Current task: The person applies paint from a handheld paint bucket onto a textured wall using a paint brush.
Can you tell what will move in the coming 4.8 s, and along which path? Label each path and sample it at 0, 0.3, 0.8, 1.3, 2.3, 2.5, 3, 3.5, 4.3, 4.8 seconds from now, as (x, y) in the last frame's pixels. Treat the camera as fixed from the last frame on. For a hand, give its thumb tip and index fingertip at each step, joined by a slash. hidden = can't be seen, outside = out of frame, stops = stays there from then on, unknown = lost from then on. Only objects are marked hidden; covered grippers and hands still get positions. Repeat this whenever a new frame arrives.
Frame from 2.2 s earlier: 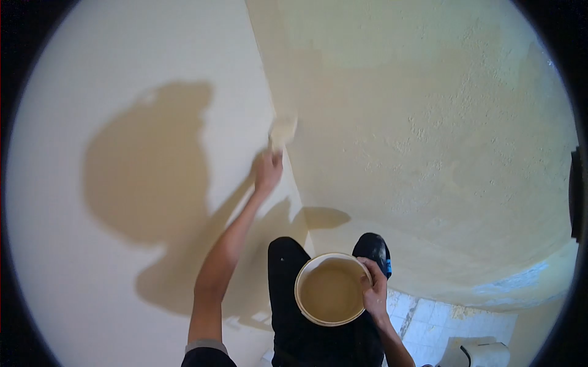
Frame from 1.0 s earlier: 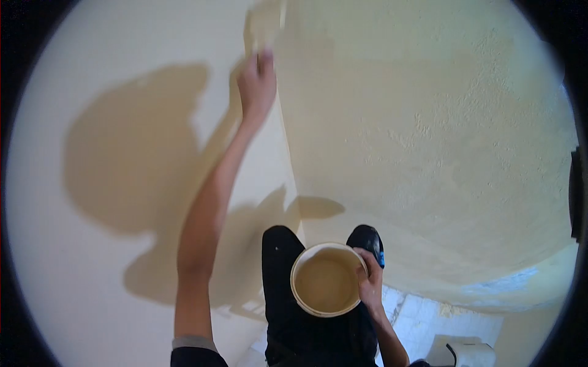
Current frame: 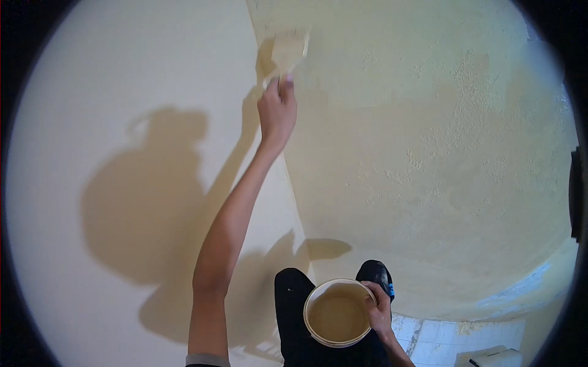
wide paint brush: (287, 61) (308, 112) (313, 99) (369, 228) (405, 232) (412, 227) (358, 127) (297, 35) (317, 112) (311, 110)
left hand: (288, 77)/(286, 91) (310, 128)/(305, 141) (314, 117)/(312, 129) (358, 244)/(364, 259) (374, 270)/(369, 268) (369, 279)/(362, 281) (368, 282)/(365, 282) (364, 282)/(362, 281) stops
right hand: (369, 299)/(364, 286) (370, 301)/(366, 289) (372, 299)/(368, 287) (372, 290)/(365, 285) (408, 242)/(388, 252) (416, 241)/(396, 255) (360, 142)/(349, 150) (297, 45)/(289, 59) (316, 118)/(310, 137) (309, 120)/(305, 136)

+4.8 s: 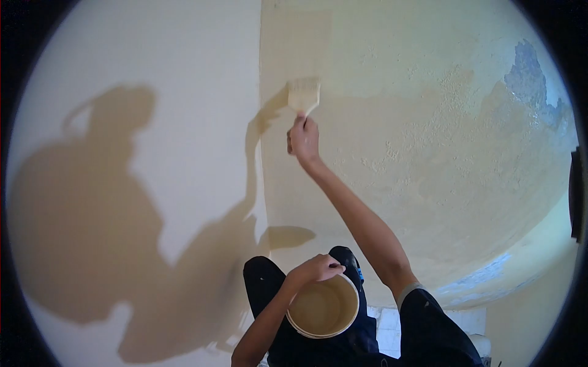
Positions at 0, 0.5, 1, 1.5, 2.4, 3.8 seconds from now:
wide paint brush: (303, 104) (306, 91) (322, 76) (330, 74) (312, 183) (336, 58)
left hand: (344, 270)/(340, 271) (353, 274)/(338, 276) (361, 278)/(347, 279) (360, 278)/(343, 281) (358, 274)/(341, 276) (353, 273)/(338, 276)
right hand: (300, 113)/(293, 129) (303, 100)/(296, 115) (319, 85)/(315, 101) (332, 80)/(324, 101) (314, 184)/(311, 200) (338, 67)/(329, 85)

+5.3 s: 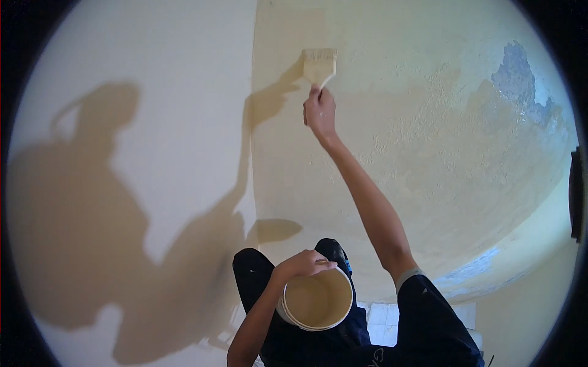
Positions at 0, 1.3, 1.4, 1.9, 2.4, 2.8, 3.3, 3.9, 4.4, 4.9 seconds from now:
wide paint brush: (319, 73) (346, 264) (343, 281) (310, 288) stops
small white paint bucket: (315, 297) (314, 287) stops
left hand: (335, 266)/(327, 269) (317, 253)/(312, 255) (318, 250)/(312, 252) (313, 253)/(309, 255) (314, 253)/(309, 255) (315, 252)/(311, 254) (313, 252)/(309, 254) stops
right hand: (315, 84)/(311, 99) (368, 268)/(371, 265) (360, 283)/(365, 277) (327, 290)/(324, 288) (322, 291)/(322, 292) (320, 292)/(321, 293) (318, 291)/(320, 293) (319, 292)/(319, 294) (323, 293)/(323, 291) (325, 292)/(322, 290)

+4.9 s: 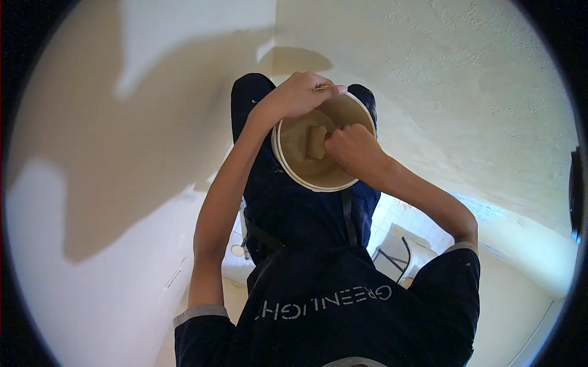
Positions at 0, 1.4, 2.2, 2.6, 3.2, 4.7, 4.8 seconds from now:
wide paint brush: (321, 142) (382, 164) (371, 165) (379, 165) (365, 150) hidden hidden
small white paint bucket: (325, 140) (352, 151) (342, 147) (334, 143) (338, 135) (340, 144) (334, 143)
left hand: (342, 93)/(332, 94) (375, 104)/(359, 102) (361, 103)/(351, 100) (345, 102)/(341, 100) (344, 95)/(340, 93) (342, 102)/(336, 101) (334, 103)/(328, 100)
right hand: (343, 154)/(340, 151) (405, 176)/(402, 183) (394, 174)/(384, 185) (403, 176)/(398, 183) (388, 151)/(383, 160) unknown

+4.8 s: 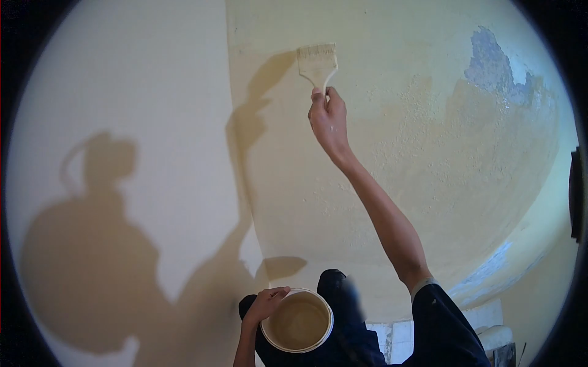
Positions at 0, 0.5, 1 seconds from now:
wide paint brush: (319, 72) (319, 99) (315, 102)
right hand: (316, 91)/(317, 106) (317, 113)/(318, 124) (313, 119)/(312, 127)

